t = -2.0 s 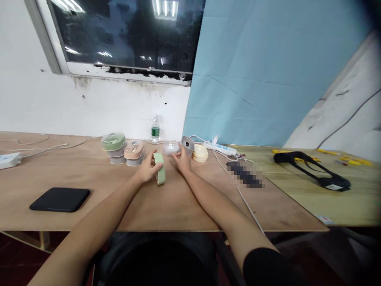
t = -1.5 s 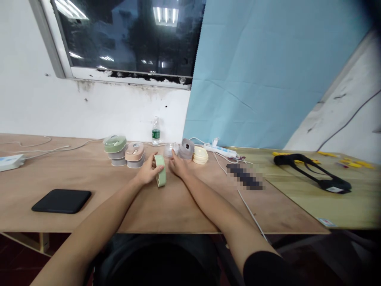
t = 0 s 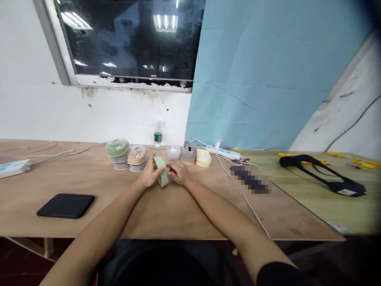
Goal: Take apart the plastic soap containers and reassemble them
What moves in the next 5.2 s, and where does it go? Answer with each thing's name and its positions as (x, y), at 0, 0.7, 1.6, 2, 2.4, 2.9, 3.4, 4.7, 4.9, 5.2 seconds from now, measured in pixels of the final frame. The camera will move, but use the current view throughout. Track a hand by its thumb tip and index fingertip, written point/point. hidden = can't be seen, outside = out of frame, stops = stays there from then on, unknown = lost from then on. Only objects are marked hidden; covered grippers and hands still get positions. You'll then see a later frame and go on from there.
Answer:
green soap dish body: (162, 172) (165, 167) (161, 161) (164, 158) (194, 145) stops
right hand: (167, 174)/(165, 167) (175, 162)/(172, 159) (169, 169)/(169, 156) (174, 162)/(176, 155) (197, 155)/(197, 153) (193, 153)/(194, 153) (195, 154)/(196, 151) (196, 154)/(198, 150) stops

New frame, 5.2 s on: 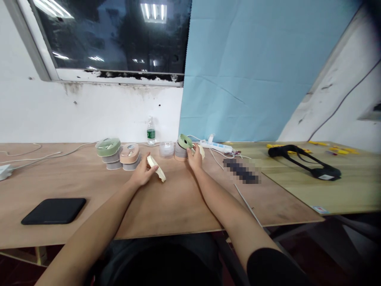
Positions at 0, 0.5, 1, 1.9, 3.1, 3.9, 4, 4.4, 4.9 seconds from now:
cream soap dish tray: (157, 168) (157, 168) (146, 161) (203, 145) (199, 148) stops
peach soap dish body: (129, 155) (129, 155) (129, 155) (130, 153) hidden (155, 167) (155, 168) stops
clear soap dish lid: (129, 149) (129, 149) (129, 149) (130, 147) hidden (156, 162) (160, 159) (168, 145) (167, 146)
left hand: (156, 166)/(149, 152) (156, 165)/(150, 153) (143, 157)/(137, 148) (139, 159)/(132, 148) unknown
right hand: (189, 149)/(194, 143) (186, 150)/(195, 141) (156, 173)/(154, 168) (208, 149)/(210, 148) (206, 148)/(208, 147) (164, 166)/(162, 160) (168, 160)/(165, 161) (169, 148)/(169, 149) (169, 155)/(168, 158)

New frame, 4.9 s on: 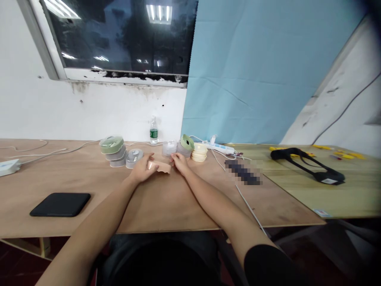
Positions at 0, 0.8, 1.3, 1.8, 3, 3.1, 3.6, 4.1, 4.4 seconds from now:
peach soap dish body: (160, 166) (162, 160) (154, 156) (170, 140) (187, 136) (187, 137) (188, 138) stops
cream soap dish tray: hidden (165, 174) (165, 178) (165, 178) (165, 178) (165, 178) (165, 178) (167, 178) (161, 167)
left hand: (157, 166)/(154, 154) (161, 174)/(153, 150) (147, 155)/(146, 155) (149, 157)/(150, 153) (160, 166)/(161, 163) (160, 166)/(161, 163) (161, 167)/(161, 163) (165, 187)/(165, 166) (162, 171)/(157, 158)
right hand: (171, 155)/(170, 157) (170, 154)/(168, 161) (165, 161)/(167, 149) (175, 154)/(174, 151) (189, 141)/(187, 137) (188, 141)/(185, 138) (189, 144)/(190, 138) (181, 153)/(184, 144) (166, 167)/(165, 156)

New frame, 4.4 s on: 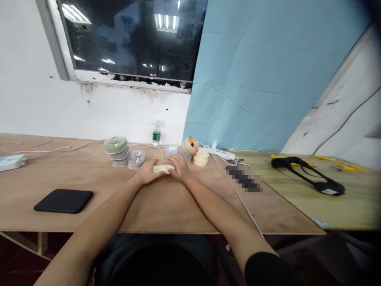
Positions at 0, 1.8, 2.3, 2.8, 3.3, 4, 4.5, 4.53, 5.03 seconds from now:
cream soap dish tray: (163, 168) hidden (204, 151) stops
grey soap dish body: (136, 160) (138, 159) (149, 162) (153, 166) (153, 166) (154, 166) (153, 164) stops
clear soap dish lid: (137, 156) (138, 154) (149, 158) (153, 161) (156, 159) (173, 143) (170, 149) stops
left hand: (164, 172)/(159, 160) (152, 163)/(147, 156) (156, 166)/(153, 160) (158, 167)/(152, 158) (158, 159)/(159, 152) (158, 165)/(154, 159) (159, 170)/(154, 164) stops

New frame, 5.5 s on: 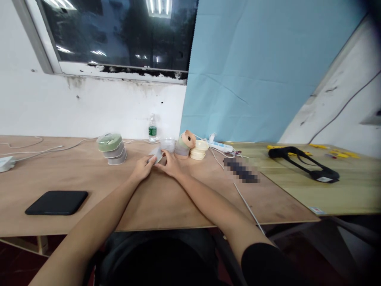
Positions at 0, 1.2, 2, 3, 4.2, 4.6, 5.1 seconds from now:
grey soap dish body: (156, 156) hidden (151, 150) (153, 153) (181, 134) (193, 136) (190, 133)
cream soap dish tray: hidden (175, 137) (203, 144) stops
right hand: (156, 164)/(161, 150) (187, 144)/(183, 138) (205, 148)/(200, 142) (203, 147)/(216, 141) (179, 150)/(179, 140) (193, 144)/(190, 136) (187, 140)/(185, 139)

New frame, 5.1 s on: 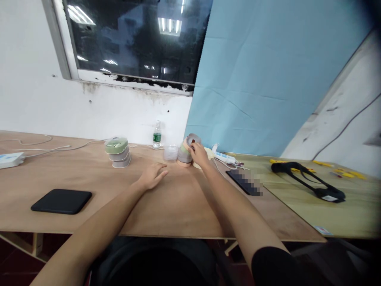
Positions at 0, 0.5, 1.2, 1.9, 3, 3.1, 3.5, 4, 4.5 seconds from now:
green soap dish body: (116, 147) (116, 147) (116, 146) (149, 150) (155, 171) stops
clear soap dish lid: (116, 142) (116, 142) (117, 141) (149, 146) (162, 164) (166, 162) (170, 145) stops
left hand: (167, 172)/(169, 167) (168, 172)/(169, 167) (137, 151)/(131, 143) (148, 158)/(142, 145) (152, 179)/(152, 165) (152, 180)/(152, 165) (155, 181)/(156, 168) stops
right hand: (191, 148)/(189, 147) (191, 148)/(190, 145) (193, 158)/(192, 155) (180, 166)/(180, 158) (174, 172)/(172, 162) (175, 168)/(173, 161) (177, 150)/(177, 152) (177, 146)/(178, 142) (178, 143)/(181, 140)

